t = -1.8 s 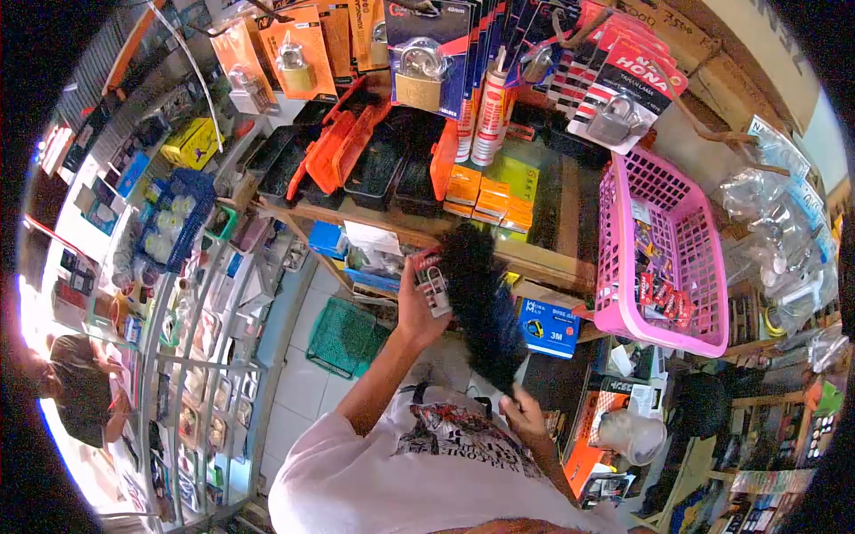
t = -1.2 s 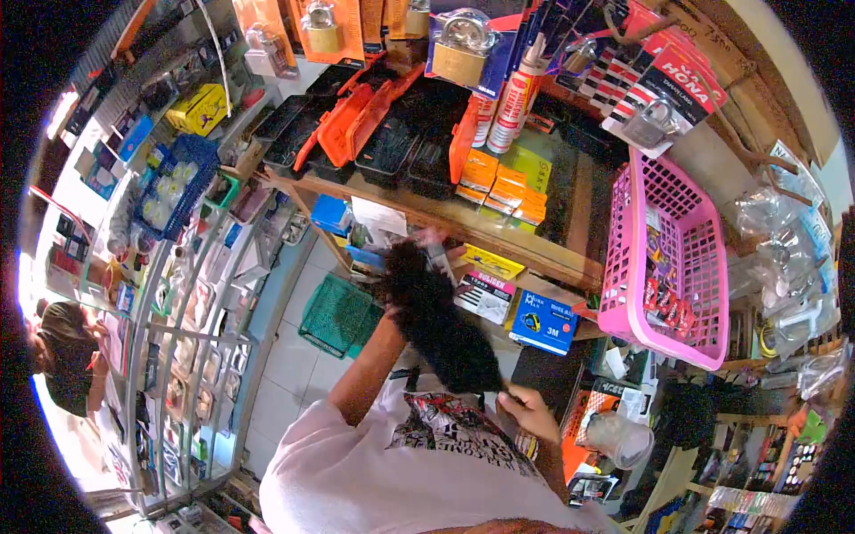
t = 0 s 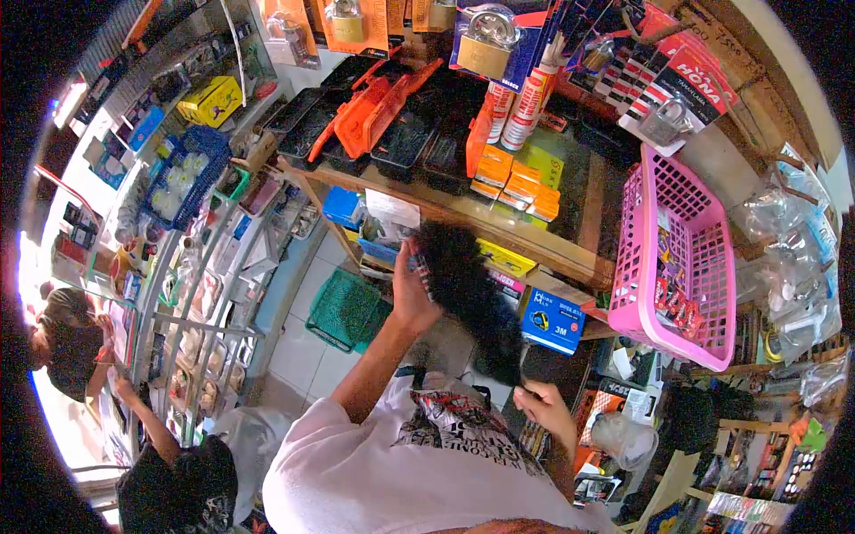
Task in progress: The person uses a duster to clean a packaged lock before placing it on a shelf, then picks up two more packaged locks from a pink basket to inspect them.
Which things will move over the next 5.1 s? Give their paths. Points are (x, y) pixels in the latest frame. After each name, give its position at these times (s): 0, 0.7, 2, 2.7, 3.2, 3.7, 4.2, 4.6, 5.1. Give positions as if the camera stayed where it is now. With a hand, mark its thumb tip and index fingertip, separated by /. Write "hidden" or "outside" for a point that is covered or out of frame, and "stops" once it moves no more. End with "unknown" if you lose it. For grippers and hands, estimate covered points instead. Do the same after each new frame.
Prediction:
black feather duster with pink handle: (474, 304) (462, 316) (561, 334) (609, 363) (617, 350) (595, 318) (590, 319) (604, 317) (581, 306)
red HONA packaged padlock: (421, 264) (424, 242) (568, 239) (652, 258) (656, 254) (667, 246) (664, 255) (671, 234) (668, 251)
left hand: (409, 242)/(448, 228) (396, 239)/(439, 223) (549, 202)/(603, 229) (659, 220)/(691, 269) (665, 214)/(697, 266) (661, 207)/(692, 249) (654, 212)/(682, 266) (666, 217)/(693, 268) (660, 203)/(694, 260)
right hand: (518, 391)/(519, 403) (525, 388)/(528, 403) (552, 433)/(550, 443) (538, 445)/(530, 452) (548, 446)/(552, 440) (559, 426)/(566, 419) (563, 426)/(563, 432) (552, 422)/(555, 426) (555, 414)/(553, 419)

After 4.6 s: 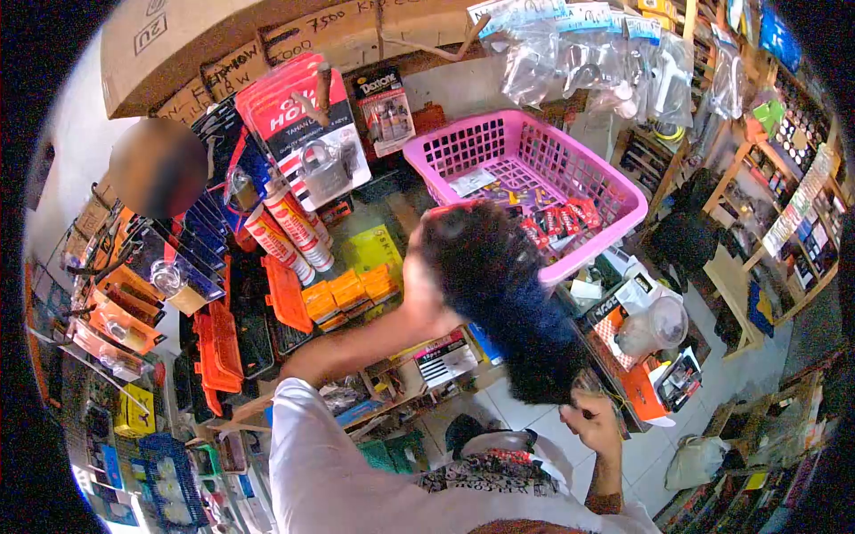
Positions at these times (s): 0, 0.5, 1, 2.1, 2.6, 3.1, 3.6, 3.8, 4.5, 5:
black feather duster with pink handle: (508, 304) (478, 322) (492, 290) (498, 295) (467, 300) (463, 299) (486, 280) (470, 287) (476, 299) (419, 385)
red HONA packaged padlock: (452, 214) (464, 228) hidden (466, 189) (447, 207) (438, 204) (421, 220) (426, 216) (447, 201) (361, 327)
left hand: (433, 208)/(501, 208) (416, 205)/(492, 204) (406, 208)/(483, 198) (433, 195)/(478, 199) (414, 189)/(468, 191) (387, 191)/(474, 203) (401, 194)/(466, 192) (410, 197)/(472, 198) (395, 207)/(462, 194) (320, 345)/(353, 314)
right hand: (561, 414)/(567, 412) (551, 410)/(558, 413) (556, 396)/(562, 403) (550, 393)/(557, 410) (537, 397)/(534, 387) (525, 405)/(521, 387) (525, 393)/(523, 384) (524, 395)/(523, 395) (540, 400)/(544, 412) (523, 416)/(524, 419)

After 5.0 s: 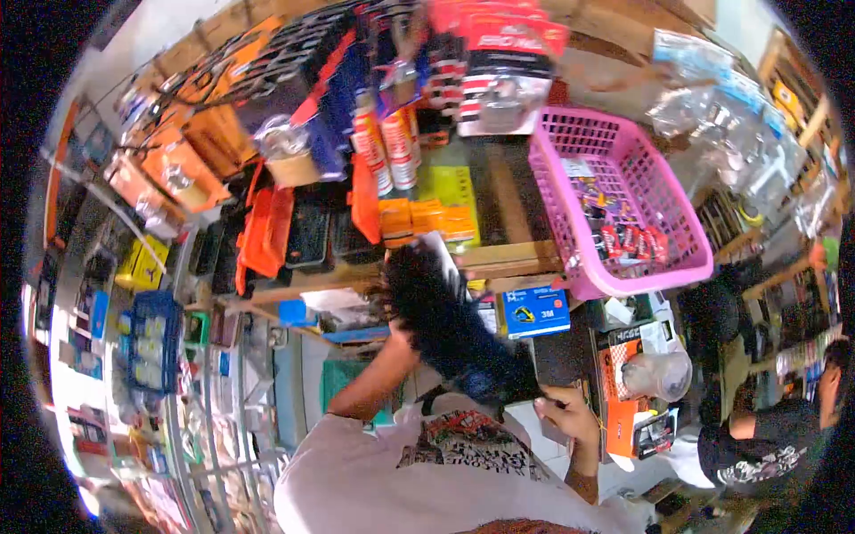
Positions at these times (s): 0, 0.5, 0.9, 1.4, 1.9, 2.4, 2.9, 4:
black feather duster with pink handle: (457, 334) (432, 347) (460, 317) (449, 331) (434, 342) (425, 358) (493, 228) (496, 203)
red HONA packaged padlock: (441, 260) (401, 288) (388, 308) (378, 299) (370, 291) (367, 300) (362, 311) (369, 316)
left hand: (392, 263)/(438, 246) (353, 287)/(386, 269) (361, 284)/(393, 266) (356, 288)/(382, 267) (342, 299)/(365, 275) (328, 303)/(358, 276) (323, 306)/(351, 283) (331, 308)/(363, 287)
right hand: (538, 400)/(536, 403) (514, 398)/(519, 407) (513, 395)/(518, 406) (522, 390)/(526, 397) (510, 390)/(508, 390) (501, 394)/(513, 403) (528, 343)/(524, 318) (508, 355)/(523, 302)

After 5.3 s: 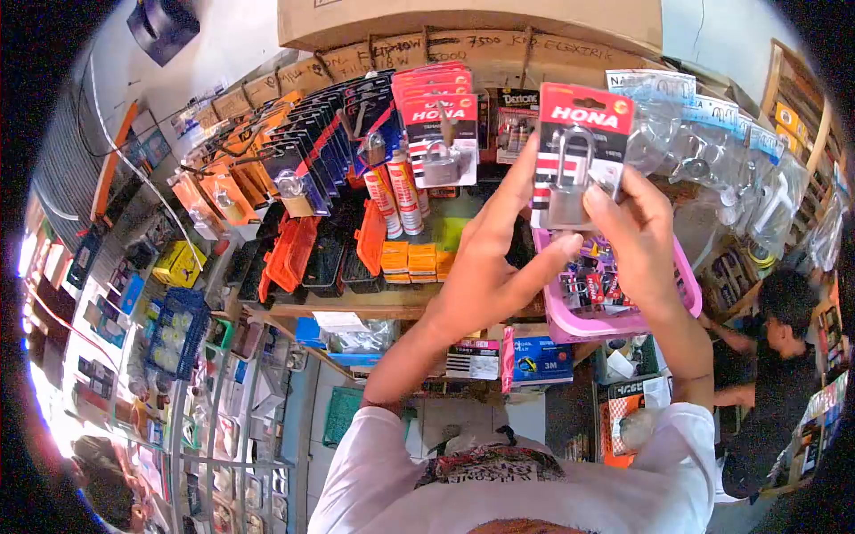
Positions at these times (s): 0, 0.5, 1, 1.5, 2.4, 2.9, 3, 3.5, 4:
red HONA packaged padlock: (580, 158) (545, 153) (523, 110) stops
small white-backed lock package: hidden hidden hidden hidden (604, 259) (600, 252) (589, 243) (561, 251) (561, 251)
left hand: (569, 242)/(530, 141) (556, 269)/(499, 174) (518, 372)/(518, 300) (412, 381)/(417, 372) (413, 380)/(425, 373) (426, 374)/(435, 367) stops
right hand: (590, 194)/(574, 170) (555, 172)/(535, 162) (528, 121)/(520, 117) (572, 233)/(563, 210) (614, 234)/(614, 237) (613, 236)/(609, 235) (599, 231)/(599, 230) (570, 235)/(569, 234) (581, 268)/(574, 250)

